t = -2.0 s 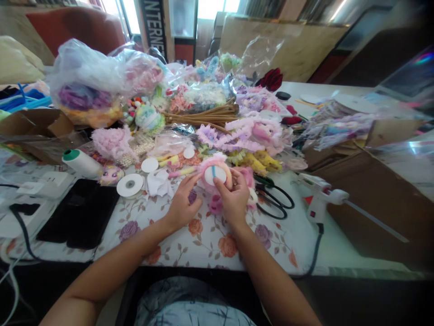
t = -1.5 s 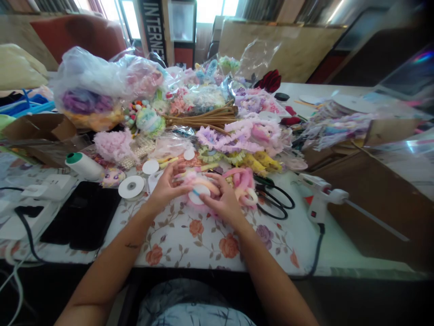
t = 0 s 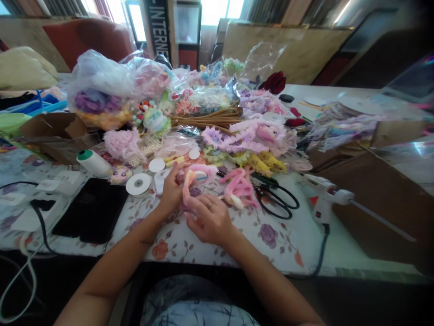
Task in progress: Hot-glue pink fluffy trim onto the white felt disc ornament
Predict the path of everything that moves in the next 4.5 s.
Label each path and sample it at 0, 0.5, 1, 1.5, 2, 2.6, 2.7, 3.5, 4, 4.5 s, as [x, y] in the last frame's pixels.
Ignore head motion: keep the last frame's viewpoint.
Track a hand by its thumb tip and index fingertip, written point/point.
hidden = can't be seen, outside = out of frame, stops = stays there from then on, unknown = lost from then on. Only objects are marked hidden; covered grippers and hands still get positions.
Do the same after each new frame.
white felt disc ornament with pink fluffy trim: [199, 177] [205, 181] [209, 184] [209, 186] [209, 188] [210, 188] [210, 188] [209, 190] [209, 192] [211, 195]
left hand: [196, 179]/[190, 166] [204, 187]/[195, 168] [203, 188]/[202, 183] [207, 194]/[209, 180] [210, 199]/[215, 180] [209, 198]/[211, 176] [209, 197]/[210, 176] [204, 195]/[208, 177] [203, 197]/[206, 177] [208, 201]/[215, 184]
right hand: [187, 212]/[176, 199] [204, 186]/[213, 162] [209, 187]/[218, 166] [209, 189]/[216, 168] [210, 192]/[215, 169] [210, 192]/[216, 169] [210, 192]/[217, 168] [213, 193]/[205, 187] [207, 194]/[202, 185] [207, 198]/[204, 188]

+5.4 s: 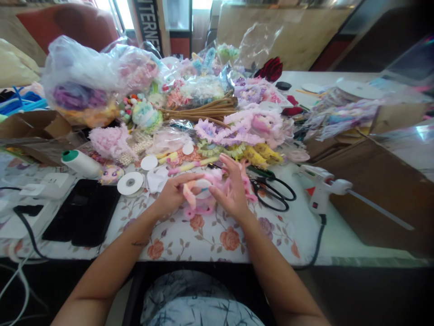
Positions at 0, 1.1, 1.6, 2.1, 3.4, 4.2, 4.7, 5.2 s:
white felt disc ornament with pink fluffy trim: [201, 187] [200, 182] [199, 183] [200, 184] [184, 170] [187, 165] [180, 159] [170, 153]
white hot glue gun: [323, 187] [323, 187] [323, 187] [323, 187] [323, 187] [330, 179] [219, 186] [234, 188]
left hand: [201, 191]/[205, 175] [199, 186]/[198, 170] [198, 185]/[198, 169] [199, 186]/[199, 169] [183, 171]/[178, 158] [183, 172]/[185, 160] [176, 169]/[178, 157] [167, 168]/[164, 156]
right hand: [207, 188]/[215, 159] [200, 189]/[200, 167] [203, 193]/[203, 172] [202, 189]/[199, 171] [306, 196]/[308, 188] [292, 183]/[288, 187] [207, 199]/[202, 192] [216, 200]/[209, 195]

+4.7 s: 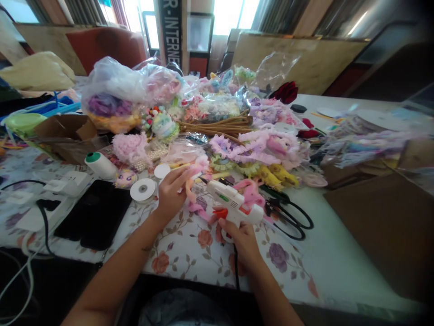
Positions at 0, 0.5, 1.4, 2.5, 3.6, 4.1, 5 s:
white felt disc ornament with pink fluffy trim: [196, 172] [188, 165] [202, 178] stops
white hot glue gun: [234, 205] [250, 209] [230, 208] [234, 206] [232, 207] [231, 207] [235, 207]
left hand: [190, 181]/[194, 170] [182, 179]/[183, 169] [192, 185]/[201, 173] stops
right hand: [220, 217]/[215, 208] [229, 219]/[222, 212] [217, 218]/[214, 224] [219, 216]/[219, 230] [219, 216]/[220, 234] [217, 218]/[220, 235] [221, 216]/[221, 232]

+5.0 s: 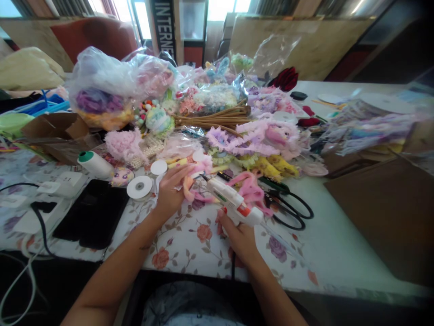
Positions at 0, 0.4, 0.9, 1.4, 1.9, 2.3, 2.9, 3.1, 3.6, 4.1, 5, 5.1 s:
right hand: [219, 210]/[220, 226] [219, 209]/[219, 223] [219, 208]/[218, 220] [218, 210]/[216, 218] [219, 209]/[218, 222] stops

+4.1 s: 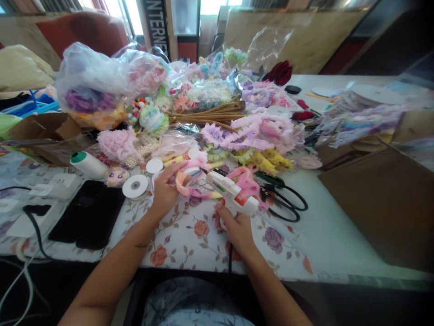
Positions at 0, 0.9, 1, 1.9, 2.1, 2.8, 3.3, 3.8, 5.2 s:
white felt disc ornament with pink fluffy trim: [192, 170] [191, 170] [191, 169] [192, 168] [192, 168] [192, 169] [193, 169] [193, 169] [181, 166]
left hand: [191, 178]/[185, 162] [190, 176]/[184, 163] [190, 176]/[184, 163] [190, 176]/[185, 163] [190, 177]/[186, 163] [191, 177]/[186, 162] [191, 178]/[187, 163] [191, 178]/[187, 164] [180, 168]/[172, 155]

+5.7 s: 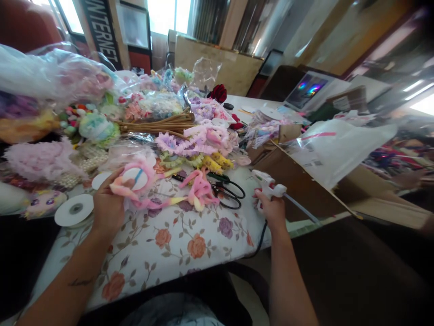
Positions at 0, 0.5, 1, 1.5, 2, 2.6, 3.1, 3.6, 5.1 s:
white felt disc ornament with pink fluffy trim: [135, 177] [144, 180] [153, 184] [160, 192] [162, 193] [162, 194] [162, 192] [162, 192] [159, 188]
white hot glue gun: [269, 187] [262, 183] [256, 186] stops
right hand: [257, 190]/[256, 193] [255, 193]/[259, 194] [182, 193]/[188, 172] [164, 199]/[168, 176] [165, 200]/[168, 177] [166, 197]/[169, 175] [165, 195]/[170, 174] [166, 196]/[170, 175] [160, 189]/[167, 194]

